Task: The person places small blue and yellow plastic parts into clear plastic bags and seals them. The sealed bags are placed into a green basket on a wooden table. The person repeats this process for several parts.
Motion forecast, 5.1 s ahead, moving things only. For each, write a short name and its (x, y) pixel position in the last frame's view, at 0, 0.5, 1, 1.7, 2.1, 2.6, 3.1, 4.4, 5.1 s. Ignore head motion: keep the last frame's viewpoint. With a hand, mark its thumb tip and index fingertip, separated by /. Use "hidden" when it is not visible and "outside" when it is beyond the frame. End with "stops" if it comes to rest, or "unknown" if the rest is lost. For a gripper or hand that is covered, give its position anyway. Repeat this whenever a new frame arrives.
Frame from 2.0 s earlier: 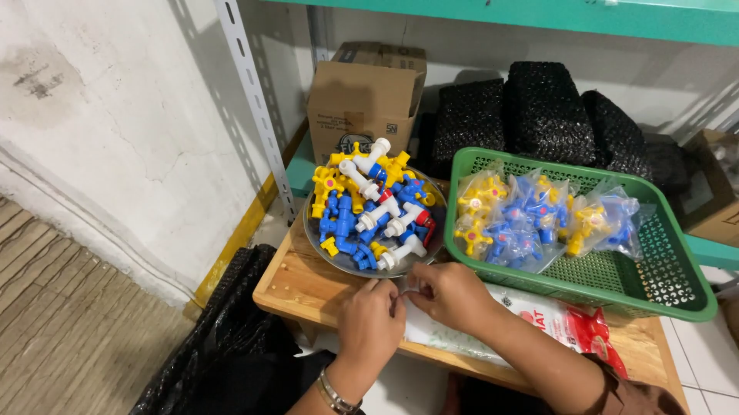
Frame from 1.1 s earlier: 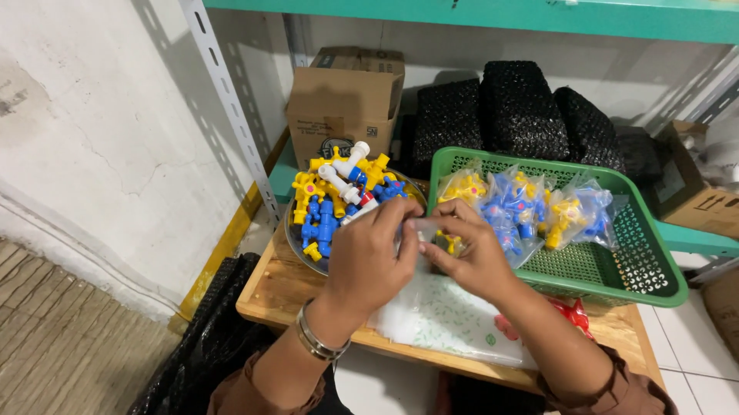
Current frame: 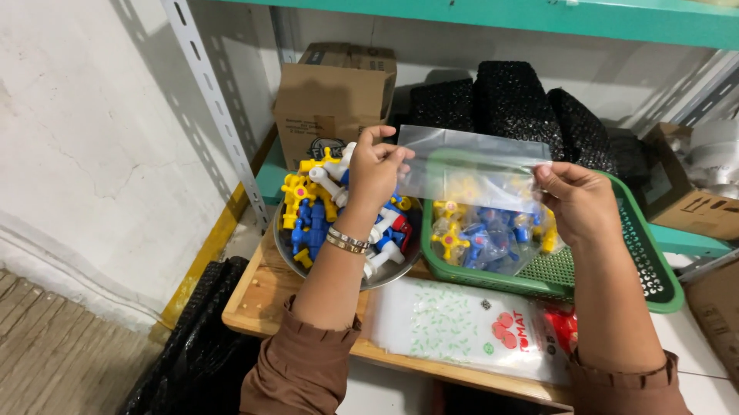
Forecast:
clear plastic bag: (471, 167) (478, 166) (474, 169) (459, 171) (443, 175) (440, 172) (468, 166) (447, 173) (395, 147)
left hand: (400, 150)/(395, 137) (399, 148)/(395, 136) (488, 186)/(486, 187) (482, 191)/(477, 189) (462, 177)/(458, 180) (477, 193)/(478, 197) (462, 200)/(468, 203) (418, 174)/(436, 163) (370, 150)/(376, 135)
right hand: (539, 171)/(539, 171) (535, 172)/(540, 174) (524, 173)/(528, 176) (497, 181)/(498, 188) (482, 192)/(488, 199) (486, 199)/(495, 174) (516, 186)/(510, 175) (466, 209)/(458, 199) (413, 202)/(407, 193)

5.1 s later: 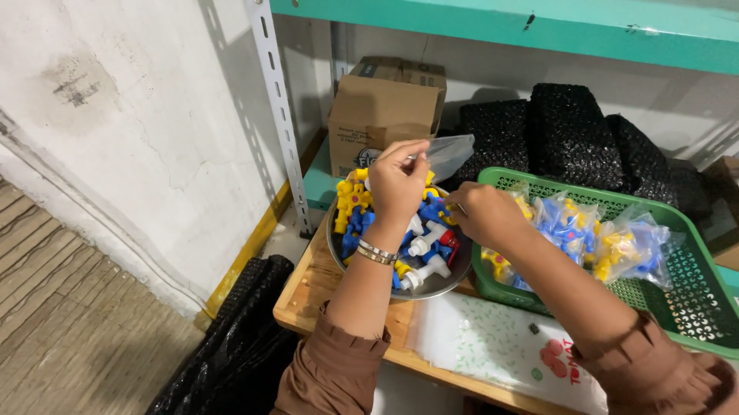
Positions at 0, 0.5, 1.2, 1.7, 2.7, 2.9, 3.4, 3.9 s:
clear plastic bag: (445, 156) (442, 160) (431, 174) (433, 177) (515, 151) (546, 148) (536, 185) (533, 209)
blue plastic faucet: (433, 209) (434, 210) (442, 210) (449, 210) (594, 155) (634, 161) (607, 158) (579, 168)
left hand: (419, 157)/(427, 143) (422, 164)/(431, 157) (426, 210)/(426, 198) (437, 200)/(433, 203) (502, 144)/(510, 129) (536, 145)/(536, 150) (538, 187)/(540, 170) (545, 189)/(536, 190)
right hand: (455, 211)/(449, 202) (441, 209)/(433, 198) (436, 216)/(441, 200) (448, 215)/(450, 198) (587, 185)/(613, 144) (614, 182)/(651, 151) (599, 180)/(631, 155) (564, 184)/(594, 156)

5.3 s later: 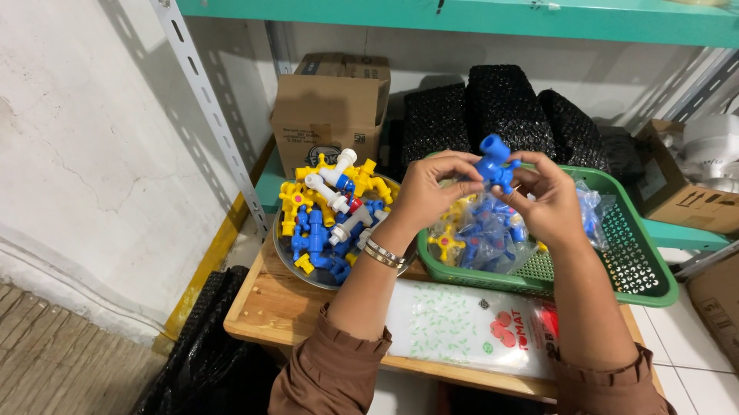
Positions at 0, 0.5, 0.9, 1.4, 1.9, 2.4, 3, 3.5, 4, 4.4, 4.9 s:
clear plastic bag: (476, 211) (475, 211) (474, 208) (475, 209) (476, 216) (482, 213) (479, 199) (496, 192) (486, 198) (469, 207) (463, 217)
blue plastic faucet: (494, 167) (480, 175) (472, 175) (471, 175) (469, 181) (471, 204) (470, 196) (495, 186) (484, 186) (466, 194) (455, 223)
left hand: (485, 186)/(478, 177) (485, 188)/(481, 179) (476, 175)/(472, 167) (478, 178)/(473, 170) (484, 189)/(479, 179) (492, 187)/(489, 179) (474, 167)/(473, 161) (470, 164)/(491, 159) (478, 175)/(480, 168) (466, 162)/(480, 182) (478, 167)/(480, 166)
right hand: (489, 193)/(503, 159) (496, 197)/(495, 150) (494, 187)/(497, 165) (489, 185)/(494, 173) (487, 193)/(488, 199) (494, 184)/(498, 193) (497, 175)/(503, 172) (518, 143)/(526, 136) (529, 132)/(525, 135) (488, 169)/(493, 164) (473, 181)/(469, 171)

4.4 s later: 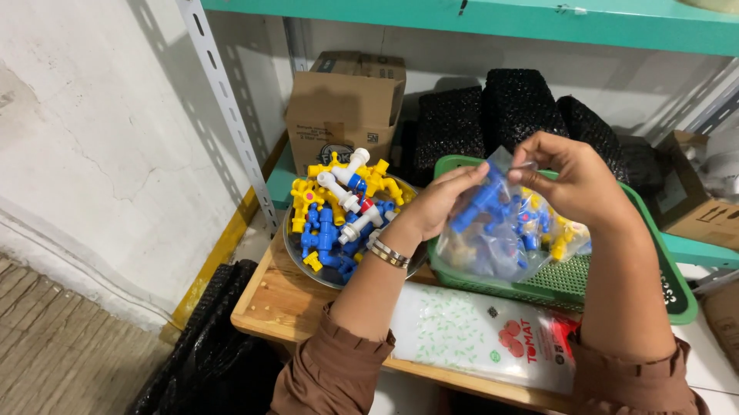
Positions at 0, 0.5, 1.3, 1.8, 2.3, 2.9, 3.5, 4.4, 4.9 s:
clear plastic bag: (487, 213) (480, 223) (509, 173) (507, 182) (511, 152) (506, 179) (498, 170) (484, 170) (479, 168)
blue plastic faucet: (485, 199) (471, 229) (490, 192) (487, 199) (484, 181) (479, 203) (474, 201) (468, 193) (466, 195)
left hand: (486, 167)/(499, 188) (497, 173)/(499, 171) (509, 197)/(499, 194) (499, 210)/(503, 198) (495, 193)/(496, 176) (491, 171)/(488, 163) (466, 155)/(472, 155) (457, 149)/(455, 153) (447, 148)/(448, 149)
right hand: (509, 175)/(514, 170) (492, 186)/(489, 176) (523, 152)/(541, 150) (536, 167)/(550, 158) (604, 142)/(569, 129) (516, 162)/(523, 161) (543, 151)/(533, 147) (498, 179)/(503, 176) (507, 171)/(513, 157)

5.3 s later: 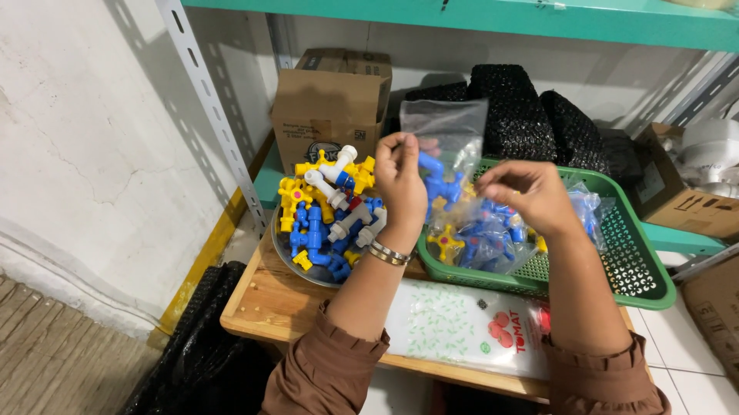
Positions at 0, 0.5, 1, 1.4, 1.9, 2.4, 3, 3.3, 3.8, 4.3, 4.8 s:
clear plastic bag: (441, 156) (425, 150) (464, 157) (489, 170) (478, 162) (486, 214) (486, 212) (483, 169) (476, 153) (484, 162) (475, 159)
blue plastic faucet: (438, 183) (428, 178) (447, 188) (474, 193) (460, 190) (457, 231) (455, 230) (455, 203) (454, 189) (472, 193) (463, 191)
left hand: (411, 138)/(412, 140) (389, 136)/(392, 138) (432, 138)/(431, 138) (435, 137)/(444, 131) (451, 143)/(451, 147) (481, 193)/(480, 189) (480, 196)/(480, 193) (465, 158)/(462, 160) (448, 147)/(447, 154) (461, 153)/(455, 156) (448, 146)/(450, 149)
right hand: (477, 191)/(477, 183) (464, 200)/(469, 191) (480, 179)/(477, 149) (509, 153)/(503, 157) (501, 153)/(498, 161) (537, 156)/(508, 147) (530, 151)/(519, 158) (516, 149)/(505, 148) (499, 165)/(497, 159) (501, 160)/(505, 159) (502, 161)/(513, 141)

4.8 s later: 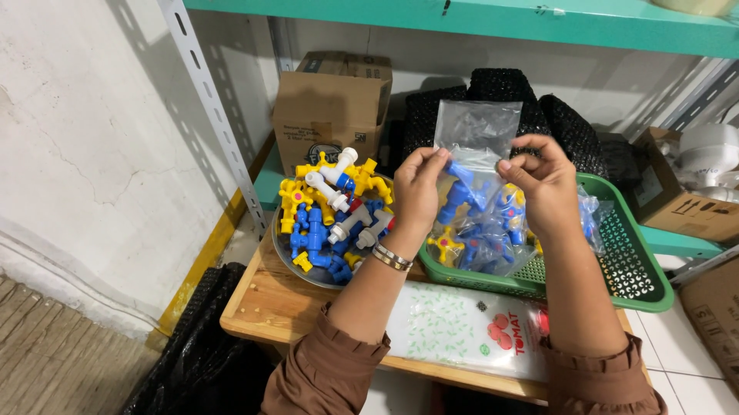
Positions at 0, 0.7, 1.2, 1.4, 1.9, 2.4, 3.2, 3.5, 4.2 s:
clear plastic bag: (473, 161) (471, 158) (472, 166) (470, 183) (460, 194) (447, 194) (441, 190) (470, 165) (475, 168)
blue plastic faucet: (462, 193) (454, 189) (457, 190) (461, 193) (456, 194) (438, 191) (434, 188) (467, 163) (472, 165)
left hand: (447, 148)/(449, 151) (435, 145)/(424, 133) (446, 148)/(455, 146) (452, 152)/(446, 148) (444, 153)/(435, 136) (411, 145)/(393, 136) (401, 145)/(384, 149) (437, 131)/(418, 135) (476, 173)/(452, 152)
right hand: (500, 163)/(511, 144) (488, 176)/(486, 160) (499, 177)/(487, 155) (502, 186)/(483, 166) (485, 196)/(463, 187) (473, 193)/(458, 190) (445, 209)/(452, 182) (476, 176)/(484, 161) (489, 178)/(494, 162)

